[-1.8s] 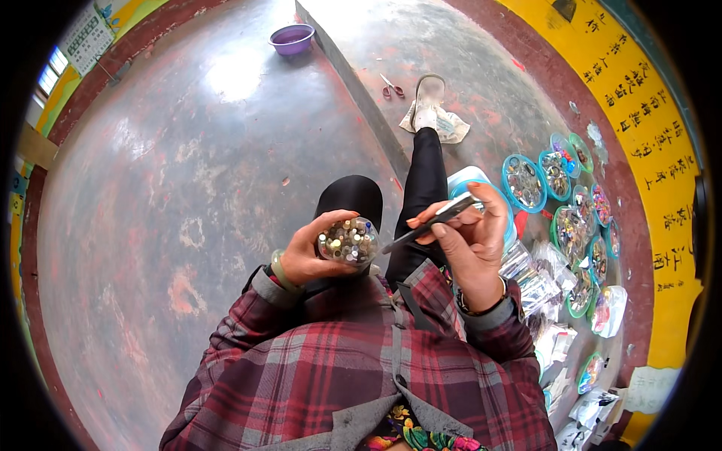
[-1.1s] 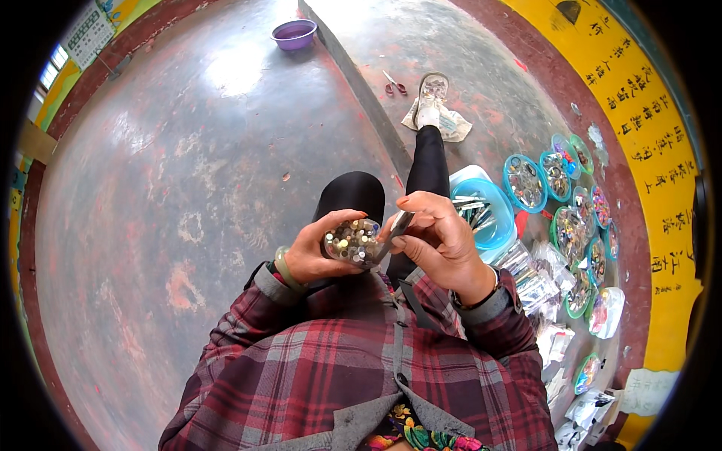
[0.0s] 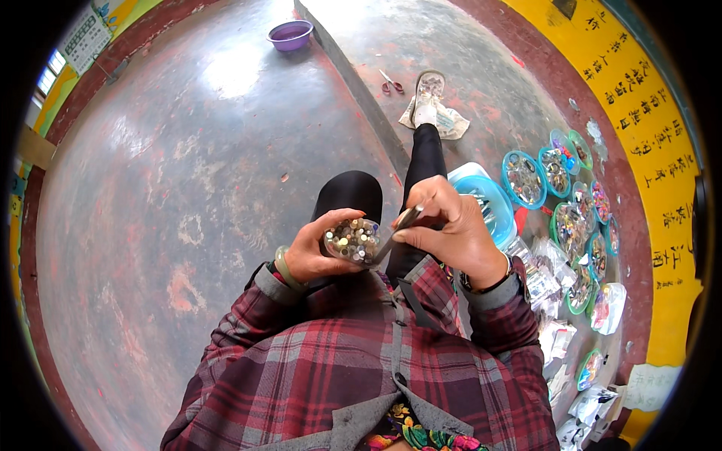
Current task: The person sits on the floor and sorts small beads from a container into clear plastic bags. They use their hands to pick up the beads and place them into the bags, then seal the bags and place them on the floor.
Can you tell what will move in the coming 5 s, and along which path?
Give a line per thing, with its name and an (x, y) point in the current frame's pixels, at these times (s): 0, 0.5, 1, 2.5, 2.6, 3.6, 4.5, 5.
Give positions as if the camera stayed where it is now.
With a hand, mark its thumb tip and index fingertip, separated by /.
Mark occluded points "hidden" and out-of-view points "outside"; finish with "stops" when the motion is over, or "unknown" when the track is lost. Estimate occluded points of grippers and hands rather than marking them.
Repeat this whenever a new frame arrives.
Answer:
clear plastic bag of gold-tipped pens: (353, 240) (352, 235) (349, 232) (350, 229) (350, 228) (370, 217) (381, 201) (391, 203)
dark pen: (398, 230) (395, 226) (402, 245) hidden hidden hidden hidden hidden
left hand: (356, 268)/(361, 213) (358, 264)/(358, 207) (352, 262)/(355, 205) (352, 258)/(351, 200) (350, 259)/(349, 198) (347, 204)/(361, 187) (378, 212)/(384, 182) (387, 214)/(390, 184)
right hand: (402, 233)/(411, 212) (390, 226)/(410, 222) (403, 256)/(397, 242) (380, 256)/(380, 248) (379, 256)/(379, 248) (376, 264)/(370, 231) (439, 218)/(412, 210) (433, 211)/(402, 204)

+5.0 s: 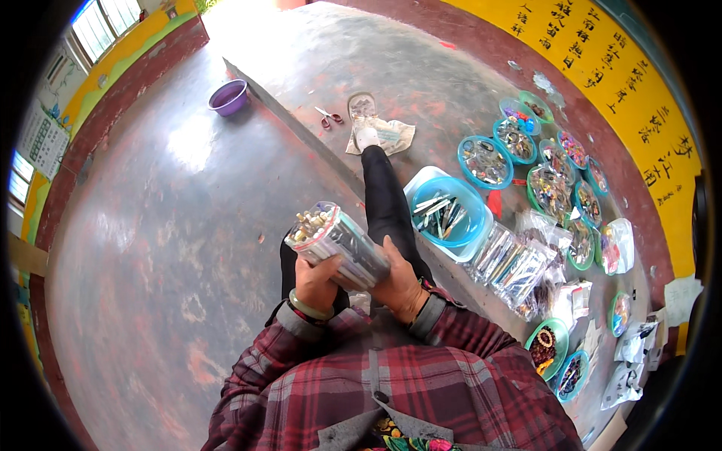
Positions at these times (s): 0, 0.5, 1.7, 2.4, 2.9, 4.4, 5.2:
clear plastic bag of gold-tipped pens: (338, 247) (354, 274) (531, 268) (506, 244) (512, 256) stops
left hand: (336, 259)/(332, 230) (352, 293)/(359, 263) (354, 300)/(368, 285) (347, 277)/(356, 272) (350, 277)/(355, 276) (404, 297)/(407, 289) (407, 280)/(404, 275)
right hand: (386, 238)/(354, 242) (375, 317)/(358, 285) (524, 287)/(532, 266) (503, 253)/(518, 255) (496, 264)/(516, 252) (498, 349)/(499, 339) (495, 342)/(498, 339)

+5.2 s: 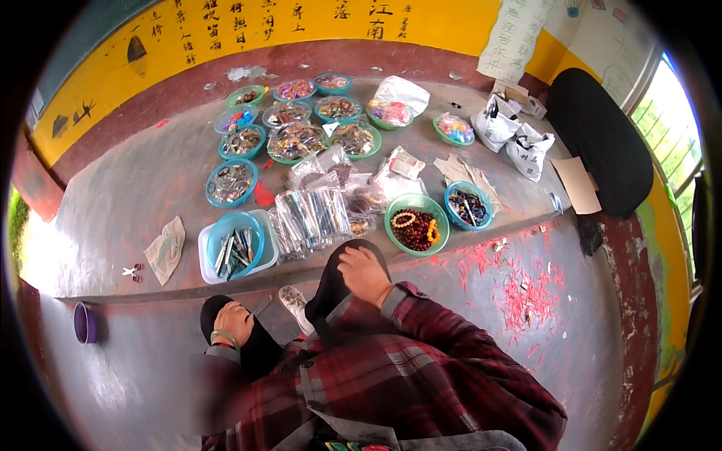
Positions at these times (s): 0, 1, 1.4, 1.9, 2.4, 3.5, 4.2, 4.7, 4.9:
blue plastic bowl of pens: (235, 246) (235, 246) (235, 246) (235, 246) (235, 246) (234, 248) (215, 238) (163, 273) (164, 282)
left hand: (251, 317)/(247, 316) (242, 315)/(237, 315) (225, 282)/(222, 281) (241, 277)/(245, 283) (243, 272)/(244, 275) (239, 279)/(242, 279) (220, 273)/(215, 270) (177, 302)/(177, 302) (176, 306)/(178, 306)
right hand: (345, 279)/(345, 275) (347, 288)/(341, 270) (345, 292)/(335, 275) (371, 284)/(364, 267) (373, 280)/(367, 265) stops

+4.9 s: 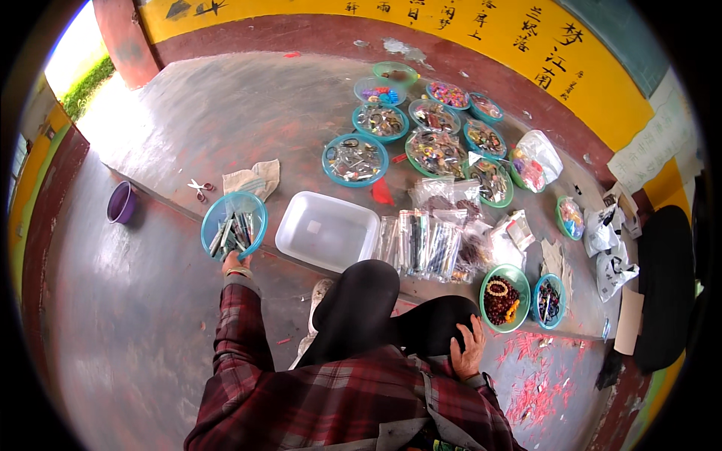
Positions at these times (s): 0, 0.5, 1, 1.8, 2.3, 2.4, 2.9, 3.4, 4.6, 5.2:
clear plastic bag of gold-tipped pens: (414, 240) (414, 240) (414, 240) (414, 240) (411, 231) (408, 229) (376, 226) (317, 224) (311, 213) (324, 215)
blue plastic bowl of pens: (235, 225) (251, 212) (256, 204) stops
left hand: (234, 251)/(235, 250) (254, 237)/(256, 239) (291, 247)/(296, 250) (400, 234)/(392, 235) (418, 246)/(391, 235) (416, 244)/(388, 234) (375, 228)/(374, 225) (329, 225)/(329, 223) (302, 206)/(299, 209) (311, 200)/(305, 200)

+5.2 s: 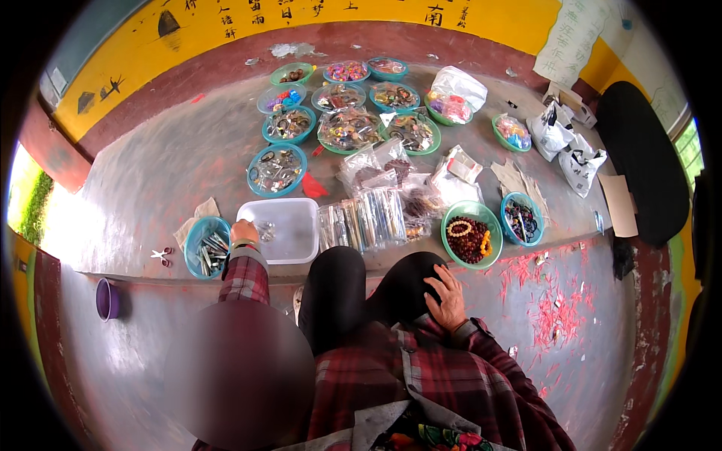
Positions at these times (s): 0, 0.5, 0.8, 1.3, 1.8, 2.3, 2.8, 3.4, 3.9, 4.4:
clear plastic bag of gold-tipped pens: (264, 231) (266, 234) (271, 232) (278, 203) (382, 265) (413, 306) (416, 318) (481, 270) (435, 293) (407, 325)
left hand: (251, 223)/(246, 225) (250, 213)/(246, 212) (248, 212)/(243, 210) (252, 186)/(256, 190) (356, 239)/(361, 248) (354, 263)/(356, 274) (338, 277)/(343, 286) (357, 273)/(358, 282) (372, 273)/(371, 282) (373, 249)/(361, 245)

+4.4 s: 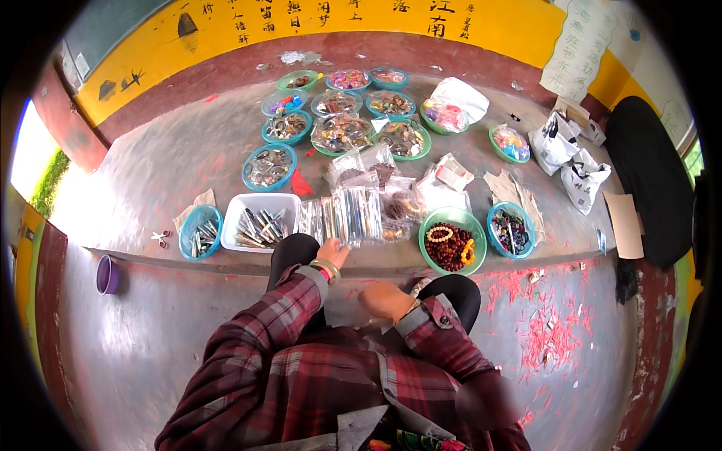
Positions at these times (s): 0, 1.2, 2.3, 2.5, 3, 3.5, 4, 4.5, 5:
clear plastic bag of gold-tipped pens: (370, 324) (369, 314) (366, 306) (366, 307) (361, 306) (350, 297) (337, 286) (346, 278) (378, 260)
clear plastic bag of pens: (359, 214) (358, 209) (204, 233) (209, 236) (204, 233) (201, 232) (205, 194) (336, 258) (376, 238)
left hand: (348, 247)/(337, 243) (359, 221)/(351, 216) (209, 235)/(208, 235) (212, 234)/(211, 235) (203, 234)/(205, 233) (182, 223)/(185, 220) (188, 192)/(191, 189) (312, 229)/(323, 232) (229, 241)/(220, 243)
right hand: (369, 302)/(368, 301) (376, 299)/(373, 299) (372, 297)/(370, 298) (372, 297)/(370, 299) (368, 297)/(366, 297) (363, 294)/(361, 294) (348, 275)/(338, 271) (352, 267)/(344, 254) (382, 251)/(379, 249)

